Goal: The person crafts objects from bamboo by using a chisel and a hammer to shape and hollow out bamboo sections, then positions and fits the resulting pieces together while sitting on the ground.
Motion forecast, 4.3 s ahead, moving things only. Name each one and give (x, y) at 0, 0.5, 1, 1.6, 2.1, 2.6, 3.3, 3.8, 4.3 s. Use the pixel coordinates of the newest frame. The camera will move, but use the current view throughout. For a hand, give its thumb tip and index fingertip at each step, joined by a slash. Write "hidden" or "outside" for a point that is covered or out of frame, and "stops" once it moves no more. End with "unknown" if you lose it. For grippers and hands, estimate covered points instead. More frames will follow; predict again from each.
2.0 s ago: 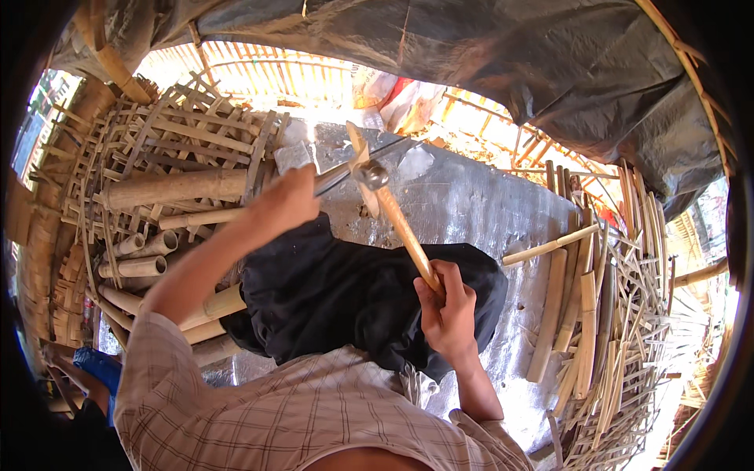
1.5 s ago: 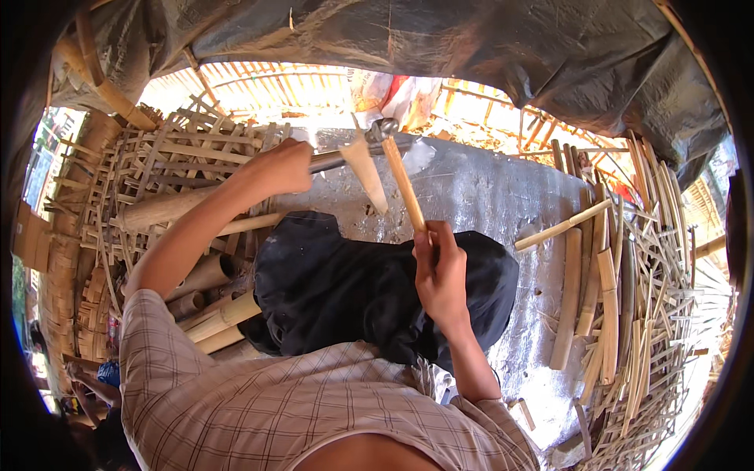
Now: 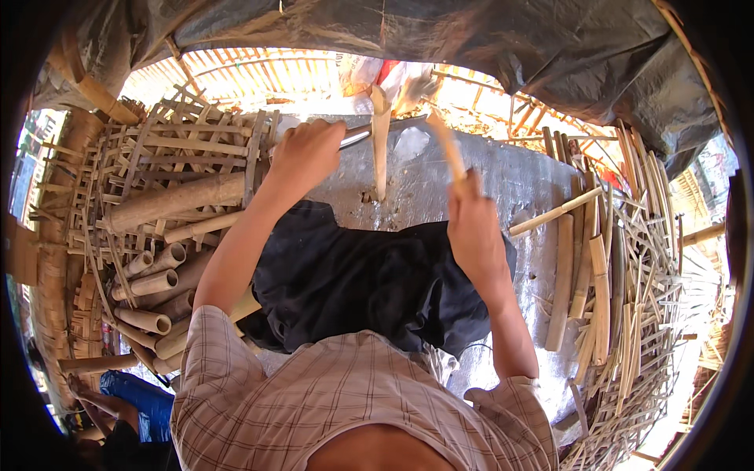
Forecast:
wooden-handled hammer: (450, 151) (454, 158) (474, 131) (450, 156) (453, 166) (456, 141) (472, 110) (437, 148) (451, 157)
left hand: (327, 145)/(328, 141) (323, 147)/(327, 137) (327, 148)/(334, 134) (336, 144)/(341, 132) (337, 143)/(339, 132) (336, 141)/(338, 134) (331, 143)/(337, 132) (334, 149)/(337, 145) (339, 146)/(344, 139)
right hand: (457, 183)/(466, 191) (461, 190)/(472, 190) (465, 177)/(477, 184) (461, 183)/(469, 191) (460, 189)/(472, 192) (469, 174)/(482, 177) (461, 154)/(473, 157) (455, 172)/(464, 171) (461, 179)/(471, 176)

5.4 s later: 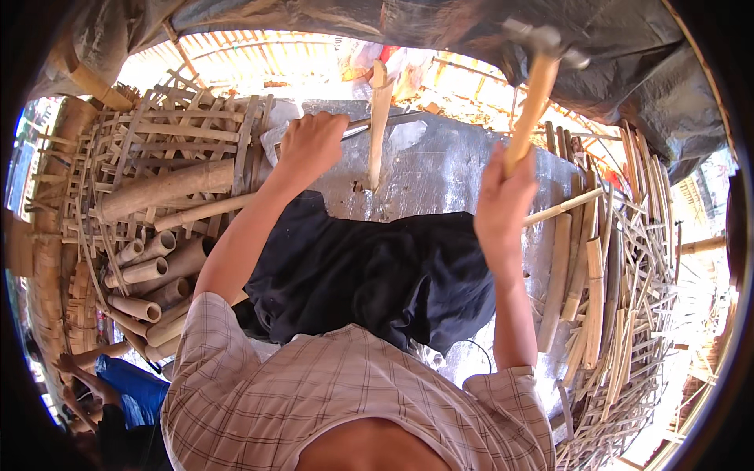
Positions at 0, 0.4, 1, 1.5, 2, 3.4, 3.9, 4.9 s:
wooden-handled hammer: (529, 112) (518, 100) (473, 162) (433, 179) (458, 167) (480, 252) (416, 184) (407, 192)
metal chisel knife: (357, 126) (352, 127) (366, 135) (390, 167) (404, 161) (361, 167) (357, 181) (359, 187)
partly split bamboo piece: (378, 127) (372, 126) (386, 125) (414, 126) (426, 119) (388, 155) (389, 171) (391, 176)
left hand: (329, 137)/(340, 125) (326, 139)/(332, 131) (347, 151)/(344, 133) (397, 188)/(392, 178) (410, 177)/(405, 172) (375, 178)/(371, 185) (365, 193)/(358, 197) (364, 198)/(350, 199)
right hand: (478, 161)/(489, 163) (487, 146)/(495, 157) (457, 199)/(465, 213) (449, 208)/(459, 209) (469, 194)/(477, 197) (462, 273)/(466, 283) (412, 204)/(417, 206) (402, 214)/(409, 214)

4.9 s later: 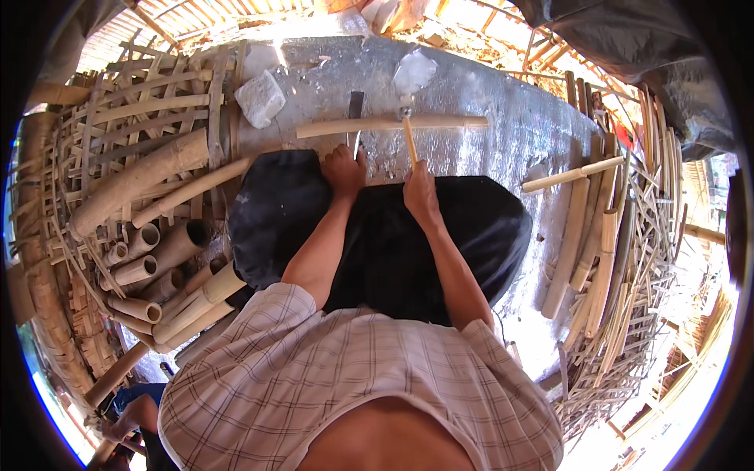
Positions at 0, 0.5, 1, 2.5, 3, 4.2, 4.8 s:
wooden-handled hammer: (411, 144) (402, 156) (416, 152) (462, 166) (506, 101) (473, 79) (461, 117)
metal chisel knife: (353, 138) (352, 139) (360, 139) (398, 61) (463, 51) (415, 71) (410, 79)
partly split bamboo piece: (390, 124) (387, 125) (395, 128) (402, 53) (464, 34) (430, 62) (435, 54)
left hand: (361, 150)/(345, 152) (358, 152)/(343, 154) (367, 150)/(351, 150) (398, 86)/(380, 76) (452, 79)/(438, 57) (413, 95)/(382, 94) (401, 104)/(377, 96)
right hand: (406, 169)/(415, 169) (406, 181)/(411, 182) (412, 176)/(417, 175) (453, 174)/(450, 187) (500, 135)/(507, 145) (477, 124)/(483, 134) (469, 149)/(478, 152)

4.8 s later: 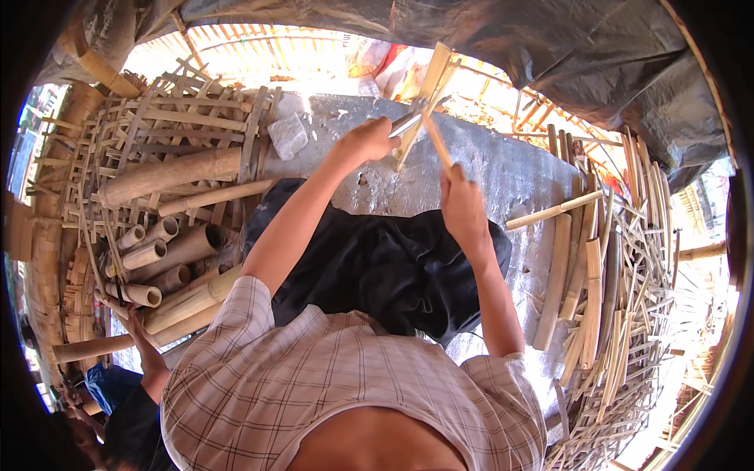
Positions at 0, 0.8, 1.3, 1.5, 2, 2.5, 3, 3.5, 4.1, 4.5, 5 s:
wooden-handled hammer: (439, 146) (446, 139) (422, 155) (441, 125) (432, 149) (426, 157) (421, 153) (438, 190) (451, 138) (430, 158) (479, 111)
metal chisel knife: (404, 124) (398, 129) (390, 133) (390, 135) (391, 140) (394, 141) (388, 148) (380, 141) (372, 143) stops
partly split bamboo piece: (423, 104) (418, 105) (413, 103) (411, 108) (414, 107) (420, 105) (416, 109) (400, 104) (387, 108) stops
left hand: (397, 142)/(379, 137) (379, 149)/(371, 138) (373, 150)/(369, 142) (370, 152)/(367, 143) (370, 156)/(368, 148) (370, 160)/(369, 153) (366, 161)/(363, 151) (358, 159)/(354, 151) (351, 155)/(347, 148) (350, 159)/(347, 152) (351, 160)/(348, 154)
right hand: (445, 170)/(454, 174) (442, 169)/(449, 176) (430, 179)/(439, 180) (434, 163)/(442, 166) (429, 175)/(439, 173) (430, 181)/(439, 180) (422, 186)/(430, 187) (439, 207)/(445, 214) (453, 159)/(461, 162) (432, 183)/(442, 180) (457, 143)/(464, 149)

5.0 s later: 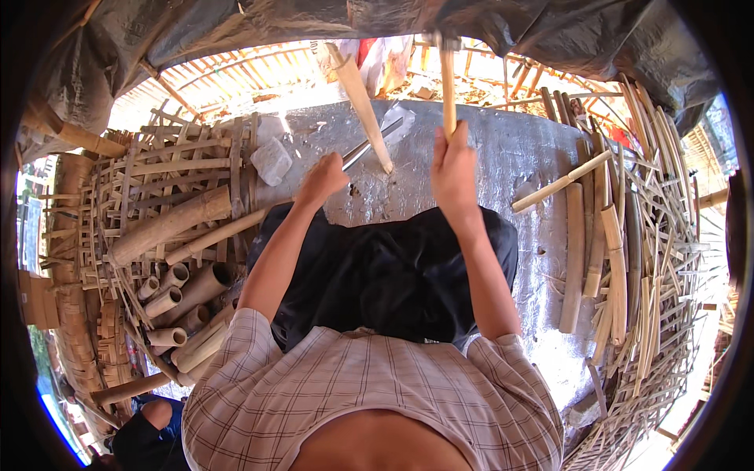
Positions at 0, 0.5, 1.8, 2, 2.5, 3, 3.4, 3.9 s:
wooden-handled hammer: (449, 97) (433, 105) (518, 292) stops
metal chisel knife: (357, 153) (349, 152) (340, 162) (337, 156) (336, 156) (377, 144) (355, 142) (343, 151)
partly split bamboo piece: (363, 110) (356, 114) (329, 139) (326, 132) (326, 126) (412, 103) (377, 101) (349, 110)
thick pale bamboo section: (616, 273) (616, 273) (616, 273) (616, 273) (617, 239) (547, 206) (431, 166) (399, 179)
left hand: (337, 173)/(334, 167) (334, 168)/(330, 162) (328, 191)/(325, 189) (323, 184)/(319, 179) (320, 177)/(313, 171) (354, 160)/(351, 153) (335, 159)/(330, 150) (323, 168)/(320, 158)
right hand: (434, 137)/(444, 142) (430, 147)/(438, 151) (553, 295)/(562, 292) (618, 296)/(630, 286) (606, 297)/(618, 298) (525, 261)/(536, 252) (432, 224)/(457, 212) (407, 226)/(434, 208)

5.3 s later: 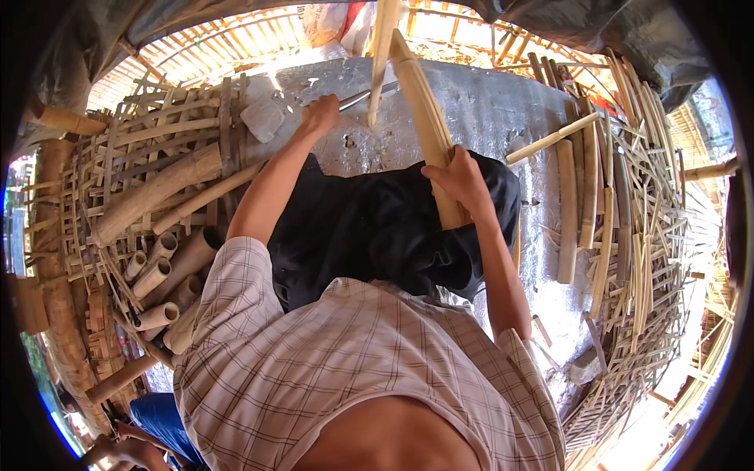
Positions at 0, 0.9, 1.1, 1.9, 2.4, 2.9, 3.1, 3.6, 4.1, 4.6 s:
metal chisel knife: (355, 100) (343, 109) (338, 113) (334, 116) (331, 110) (285, 114) (285, 121) (296, 125) (325, 96) (334, 76)
partly split bamboo piece: (381, 57) (351, 64) (330, 62) (334, 80) (329, 58) (267, 75) (258, 84) (269, 82) (387, 50) (387, 58)
thick pale bamboo section: (429, 127) (426, 101) (404, 115) (428, 80) (415, 121) (404, 140) (378, 138) (358, 140) (414, 144) (504, 106)
left hand: (336, 117)/(332, 110) (324, 125)/(321, 118) (319, 125)/(315, 117) (317, 132)/(312, 128) (308, 117)/(307, 112) (269, 126)/(266, 119) (270, 135)/(266, 132) (283, 143)/(280, 142) (333, 107)/(331, 99) (343, 92)/(338, 84)
right hand: (428, 165)/(451, 155) (405, 136)/(438, 124) (398, 148)/(425, 133) (391, 106)/(431, 93) (407, 161)/(414, 154) (398, 182)/(404, 174) (376, 183)/(389, 171) (368, 185)/(382, 168) (409, 192)/(416, 185) (485, 201)/(495, 180)

